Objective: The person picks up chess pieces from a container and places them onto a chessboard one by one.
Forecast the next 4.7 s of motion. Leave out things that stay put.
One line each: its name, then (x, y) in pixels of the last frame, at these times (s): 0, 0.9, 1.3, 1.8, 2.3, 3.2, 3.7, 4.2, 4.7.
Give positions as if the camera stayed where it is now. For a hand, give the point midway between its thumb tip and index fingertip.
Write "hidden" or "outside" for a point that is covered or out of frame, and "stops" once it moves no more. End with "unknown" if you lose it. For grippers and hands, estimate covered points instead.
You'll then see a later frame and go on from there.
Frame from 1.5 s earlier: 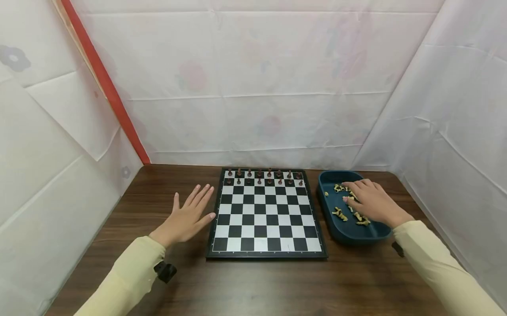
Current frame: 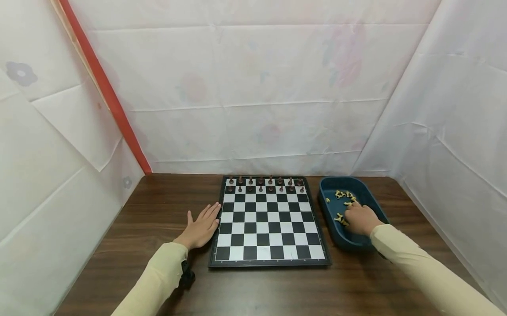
right hand: (343, 227) (343, 225) (344, 223) (347, 216) (345, 212) (312, 229) (298, 245) (298, 252) (296, 248)

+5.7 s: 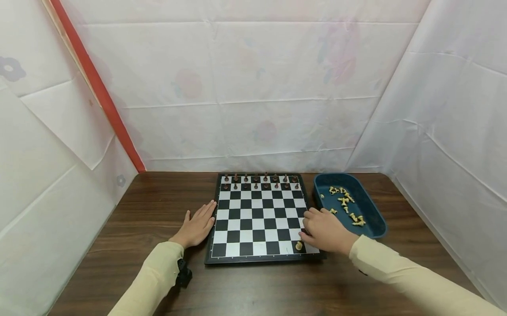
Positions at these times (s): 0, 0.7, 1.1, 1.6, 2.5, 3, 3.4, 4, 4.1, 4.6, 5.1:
cream chess pawn: (333, 212) (333, 212) (333, 212) (333, 212) (332, 210) (332, 210) (333, 209) (322, 219) (320, 220) (311, 228) (310, 230)
right hand: (299, 235) (334, 210) (335, 211) (326, 213) (324, 209) (327, 208) (328, 207) (313, 221) (310, 223) (302, 234) (302, 235)

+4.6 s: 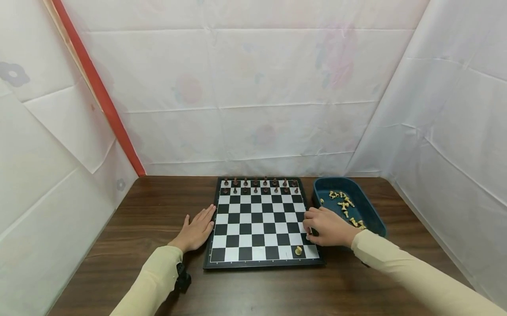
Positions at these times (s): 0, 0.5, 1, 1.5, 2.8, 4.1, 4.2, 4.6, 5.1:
right hand: (301, 238) (301, 240) (302, 240) (312, 228) (325, 213) (327, 211) (327, 211) (330, 208) (318, 211)

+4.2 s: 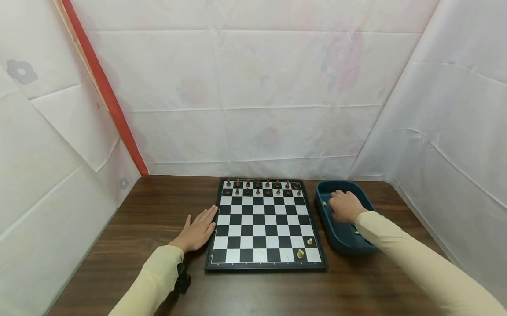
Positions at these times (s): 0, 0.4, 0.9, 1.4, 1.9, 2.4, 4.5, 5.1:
cream chess pawn: hidden hidden hidden hidden (301, 230) (298, 239) stops
right hand: (329, 213) (332, 211) (320, 213) (300, 224) (292, 235) (290, 243) (332, 207) (341, 209)

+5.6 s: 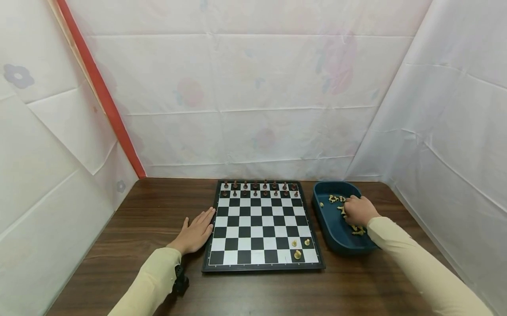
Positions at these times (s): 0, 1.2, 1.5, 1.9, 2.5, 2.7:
cream chess pawn: (345, 217) (341, 213) (338, 210) (330, 208) (306, 209) (295, 214)
right hand: (343, 219) (338, 216) (334, 212) (326, 209) (301, 210) (292, 213)

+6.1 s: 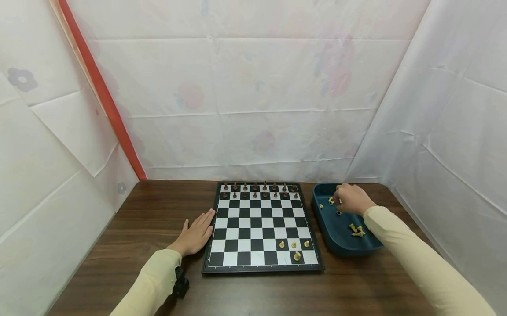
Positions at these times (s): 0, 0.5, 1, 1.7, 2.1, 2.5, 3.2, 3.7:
tall cream chess piece: (353, 228) (353, 228) (353, 228) (352, 227) (349, 227) (347, 223) (327, 215) (309, 219)

